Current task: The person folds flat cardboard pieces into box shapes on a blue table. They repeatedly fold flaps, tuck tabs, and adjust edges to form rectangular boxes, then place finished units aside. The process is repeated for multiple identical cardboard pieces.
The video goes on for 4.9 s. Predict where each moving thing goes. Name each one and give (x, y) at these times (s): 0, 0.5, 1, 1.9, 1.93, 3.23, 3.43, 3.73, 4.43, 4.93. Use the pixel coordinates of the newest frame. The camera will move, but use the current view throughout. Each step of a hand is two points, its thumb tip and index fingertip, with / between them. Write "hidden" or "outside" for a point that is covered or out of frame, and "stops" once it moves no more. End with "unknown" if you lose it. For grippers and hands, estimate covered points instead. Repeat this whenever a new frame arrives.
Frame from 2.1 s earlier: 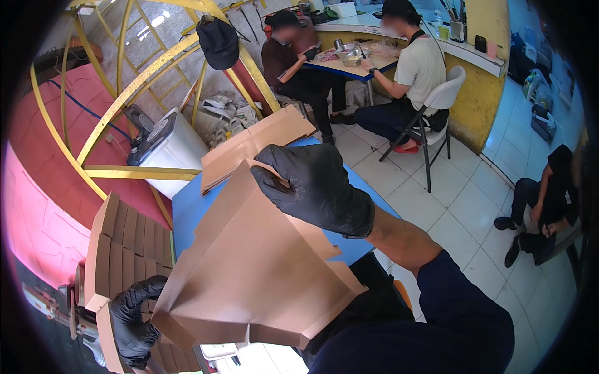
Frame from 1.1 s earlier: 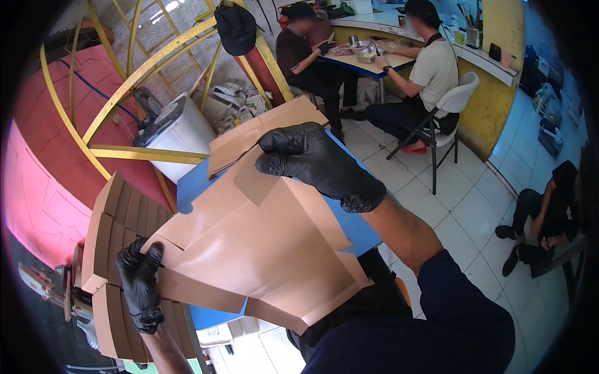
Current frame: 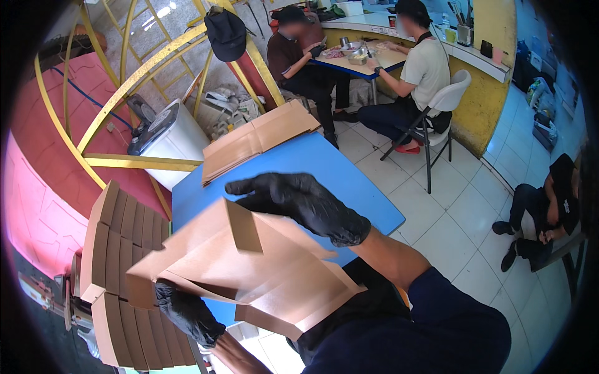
brown cardboard box blank: (262, 274) (252, 255) (248, 247) (228, 245) (228, 245) (284, 240) (290, 248) (291, 254) stops
left hand: (169, 280)/(166, 271) (183, 285)/(184, 273) (189, 283)/(193, 273) (211, 295)/(206, 289) (211, 294)/(207, 288) (237, 251)/(243, 248) (236, 255)/(245, 251) (247, 256)/(255, 253) (254, 278)/(262, 278) (263, 289)/(271, 287)
right hand: (267, 190)/(243, 193) (267, 192)/(265, 196) (280, 203)/(281, 207) (277, 226)/(280, 223) (278, 226)/(280, 222) (300, 201)/(302, 208) (303, 204)/(306, 212) (316, 216)/(308, 222) (317, 236)/(321, 244) (316, 232)/(321, 243)

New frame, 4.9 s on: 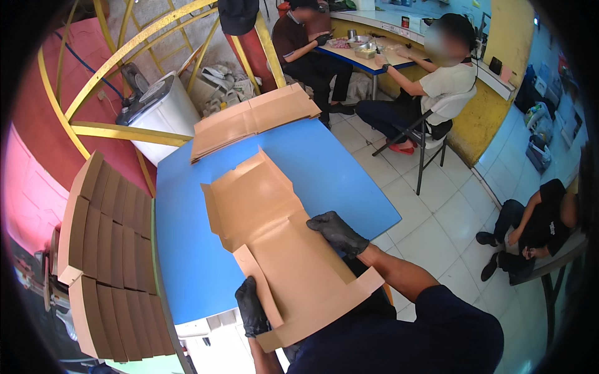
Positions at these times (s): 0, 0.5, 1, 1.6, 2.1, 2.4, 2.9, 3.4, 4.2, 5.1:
brown cardboard box blank: (278, 245) (282, 243) (277, 242) (275, 238) (275, 231) (266, 229) (269, 226) (274, 220) (269, 237) (165, 273)
left hand: (248, 278)/(257, 276) (257, 289)/(273, 294) (274, 303)/(273, 301) (279, 313)/(279, 312) (262, 304)/(278, 305) (267, 301)/(276, 305) (275, 309)/(281, 317) (289, 312)/(289, 309) (328, 252)/(351, 204) unknown
right hand: (309, 222)/(313, 234) (324, 239)/(326, 247) (328, 255)/(324, 251) (339, 274)/(331, 271) (338, 273)/(330, 270) (341, 278)/(335, 273) (339, 277)/(332, 269) (349, 272)/(341, 260) (390, 249)/(380, 236) outside

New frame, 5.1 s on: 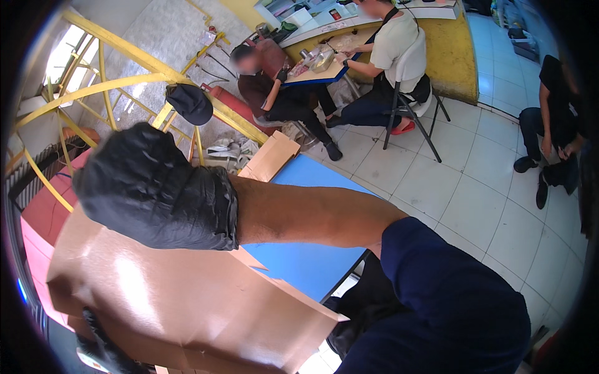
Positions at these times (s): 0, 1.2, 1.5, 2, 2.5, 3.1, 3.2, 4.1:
brown cardboard box blank: (187, 304) (260, 297) (247, 307) (250, 316) (247, 316) (243, 309) (248, 309) (244, 300)
left hand: (88, 307)/(85, 303) (195, 294)/(193, 288) (204, 288)/(205, 280) (213, 291)/(212, 284) (211, 303)/(207, 306) (204, 302)/(200, 305) (202, 302)/(198, 302) (212, 302)/(211, 303)
right hand: (113, 206)/(115, 190) (252, 198)/(229, 204) (210, 262)/(202, 256) (216, 287)/(211, 279) (228, 288)/(226, 284) (234, 266)/(228, 265) (239, 260)/(232, 257) (228, 267)/(226, 262)

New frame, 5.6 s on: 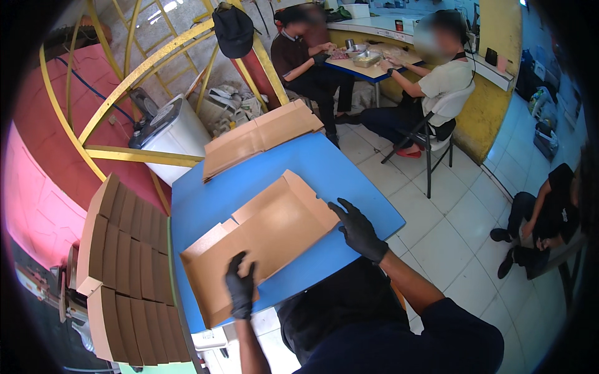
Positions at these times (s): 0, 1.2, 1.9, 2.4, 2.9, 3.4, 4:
brown cardboard box blank: (259, 243) (268, 245) (272, 246) (270, 249) (272, 243) (268, 245) (274, 248)
left hand: (252, 264)/(244, 256) (343, 233)/(340, 235) (338, 224)/(335, 227) (340, 232)/(336, 233) (332, 232)/(333, 234) (338, 232)/(336, 226) (326, 229)/(333, 223)
right hand: (340, 230)/(334, 211) (337, 241)/(345, 233) (345, 236)/(351, 229) (339, 233)/(346, 226) (336, 246)/(345, 227) (358, 235)/(362, 222) (318, 265)/(313, 220)

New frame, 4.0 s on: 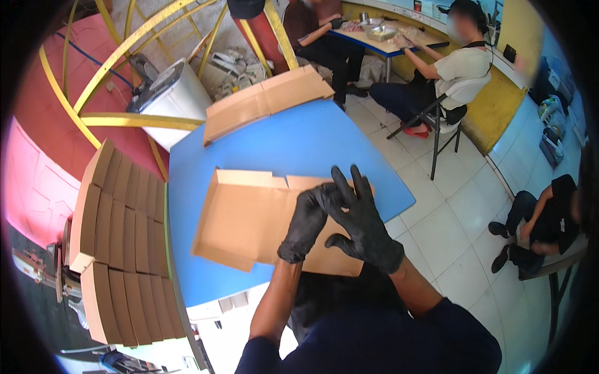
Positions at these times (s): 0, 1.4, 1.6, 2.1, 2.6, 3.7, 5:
brown cardboard box blank: (276, 223) (276, 223) (276, 223) (276, 223) (289, 191) stops
left hand: (337, 201)/(345, 195) (311, 210)/(314, 210) (316, 225)/(319, 220) (331, 237)/(327, 216) (336, 270)/(333, 258) (325, 248)/(320, 252) (320, 248)/(320, 242)
right hand: (326, 239)/(325, 190) (312, 239)/(320, 187) (315, 243)/(317, 189) (328, 224)/(321, 193) (361, 199)/(357, 190) (337, 247)/(338, 233) (325, 244)/(328, 229)

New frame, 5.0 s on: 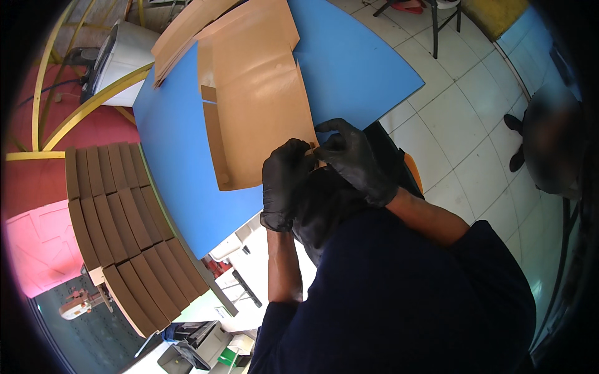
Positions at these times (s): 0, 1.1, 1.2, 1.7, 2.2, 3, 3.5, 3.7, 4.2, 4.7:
brown cardboard box blank: (255, 93) (238, 123) (234, 131) (229, 140) (231, 139) (239, 131) (251, 119) (251, 121) (273, 123) (272, 121)
left hand: (310, 156)/(309, 149) (245, 227)/(233, 218) (247, 214)/(229, 205) (293, 152)/(300, 139) (291, 174)/(295, 162) (314, 151)/(318, 136) (359, 109)/(357, 105) (366, 105)/(361, 110) (361, 95)/(356, 99) (363, 94)/(360, 99)
right hand: (315, 151)/(315, 131) (363, 105)/(354, 72) (372, 105)/(348, 77) (365, 110)/(340, 100) (345, 133)/(337, 126) (354, 122)/(345, 108) (356, 125)/(371, 105) (361, 115)/(367, 106) (373, 112)/(378, 105) (371, 113)/(377, 100)

